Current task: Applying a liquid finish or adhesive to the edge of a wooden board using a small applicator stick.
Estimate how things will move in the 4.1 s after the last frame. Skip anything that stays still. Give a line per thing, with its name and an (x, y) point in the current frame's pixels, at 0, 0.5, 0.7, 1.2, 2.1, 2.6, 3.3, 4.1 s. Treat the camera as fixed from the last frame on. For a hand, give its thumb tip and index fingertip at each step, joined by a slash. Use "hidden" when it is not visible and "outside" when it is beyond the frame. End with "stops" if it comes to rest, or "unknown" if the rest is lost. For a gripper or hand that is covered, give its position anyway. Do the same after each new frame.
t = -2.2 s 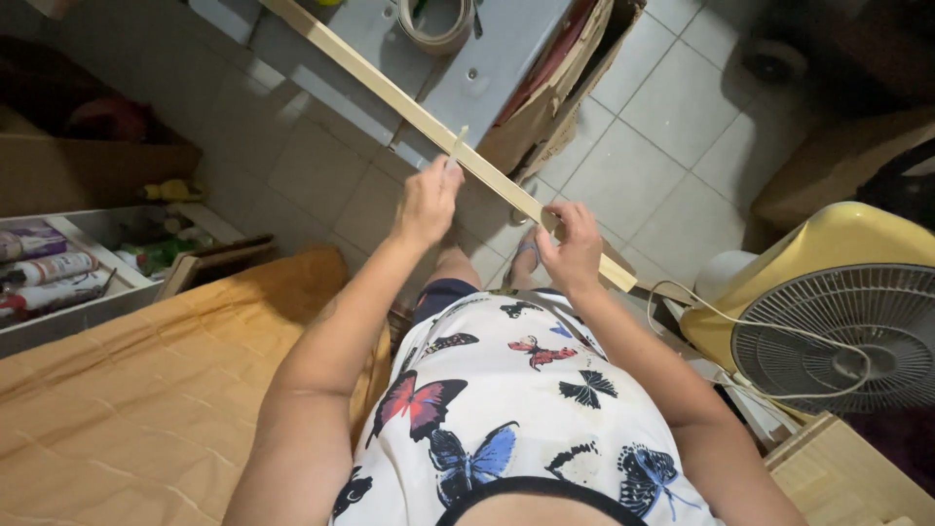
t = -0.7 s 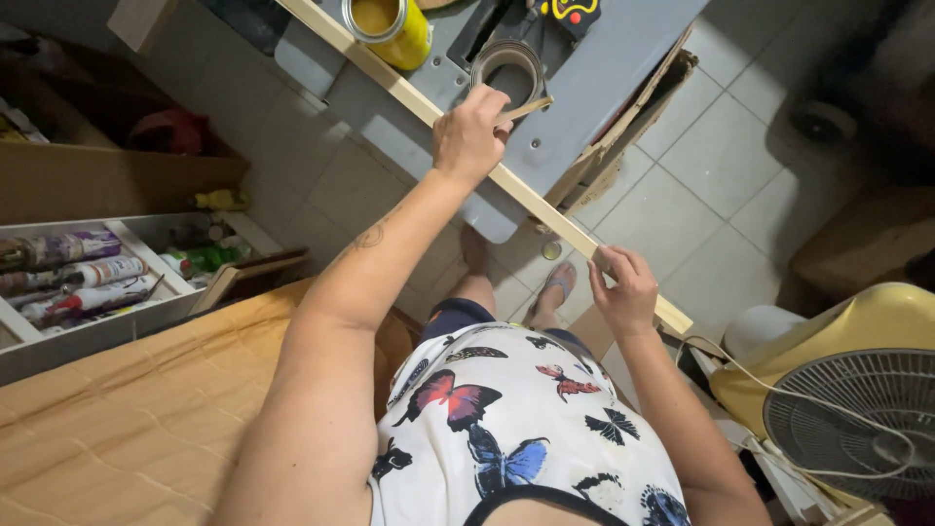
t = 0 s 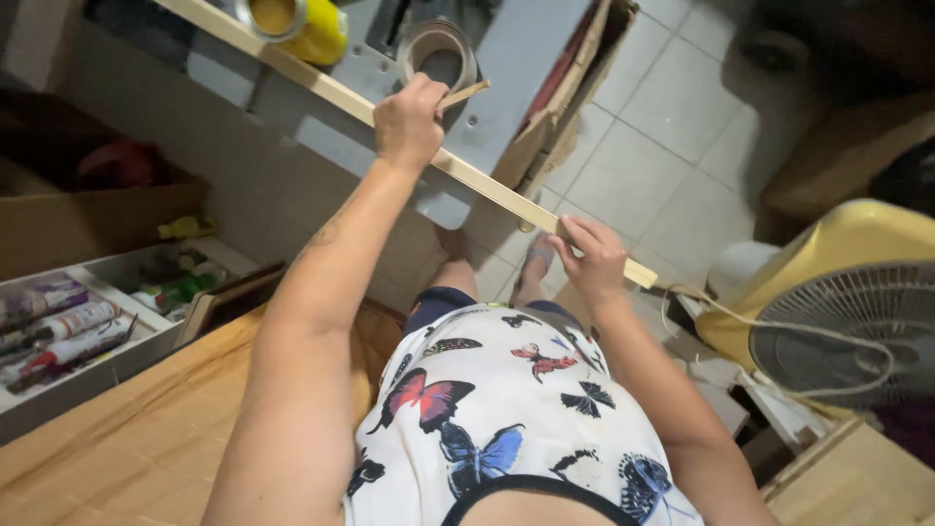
small flat applicator stick: (462, 95) (541, 272) (548, 294) (573, 297) (587, 292) (578, 292) (579, 300) (362, 292)
coiled roll of edge banding: (437, 58) (545, 210) (555, 229) (583, 241) (599, 246) (596, 250) (599, 250) (547, 268)
left hand: (427, 105)/(442, 102) (522, 249)/(537, 245) (531, 262)/(550, 263) (561, 274)/(576, 271) (570, 271)/(583, 274) (567, 274)/(576, 277) (575, 279)/(592, 269) (377, 290)/(372, 288)
right hand: (551, 235)/(563, 220) (558, 240)/(566, 226) (557, 238)/(566, 228) (569, 247)/(577, 239) (581, 288)/(633, 232) (579, 285)/(624, 240) (583, 288)/(637, 239) (402, 255)/(427, 187)

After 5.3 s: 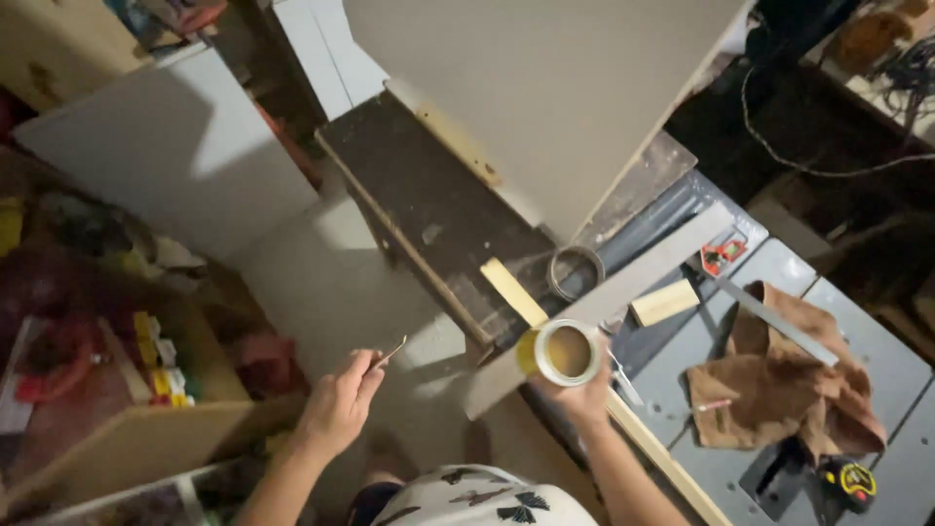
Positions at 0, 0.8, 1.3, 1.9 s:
small flat applicator stick: (387, 355) (314, 160) (349, 108) (301, 60)
open yellow can of adhesive: (561, 354) (358, 222) (371, 169) (328, 114)
left hand: (381, 375)/(382, 366) (307, 134)/(301, 141) (342, 84)/(340, 92) (291, 46)/(314, 52)
right hand: (538, 373)/(583, 329) (316, 224)/(369, 176) (338, 168)/(379, 122) (280, 108)/(345, 74)

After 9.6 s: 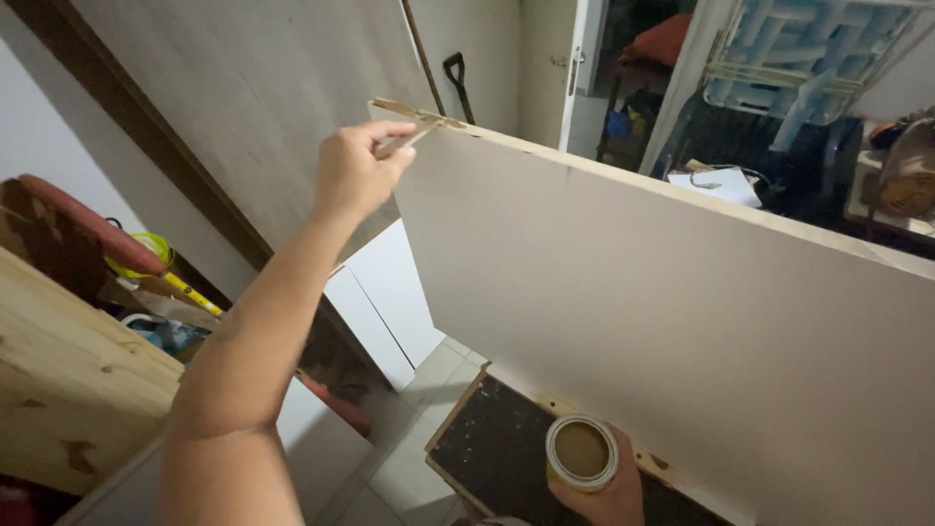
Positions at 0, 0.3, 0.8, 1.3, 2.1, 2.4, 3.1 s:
small flat applicator stick: (412, 137) (425, 137) (507, 357) (554, 443) (543, 429) (541, 418) (558, 384)
open yellow can of adhesive: (581, 454) (577, 445) (564, 450) (557, 450) stops
left hand: (409, 152)/(412, 133) (414, 146)/(422, 127) (478, 334)/(487, 339) (532, 427)/(531, 440) (526, 418)/(538, 419) (522, 420)/(532, 427) (527, 379)/(541, 383)
right hand: (551, 480)/(593, 424) (547, 470)/(585, 413) (543, 481)/(586, 417) (528, 484)/(571, 412) stops

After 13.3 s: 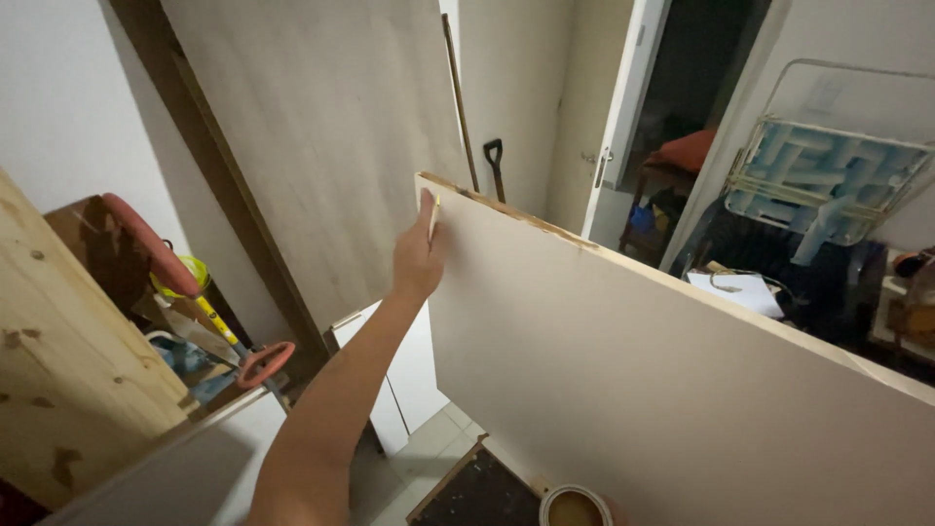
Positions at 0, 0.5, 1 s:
small flat applicator stick: (434, 219) (461, 216) (549, 295)
left hand: (436, 227)/(426, 194) (462, 226)/(458, 189) (541, 288)/(559, 247)

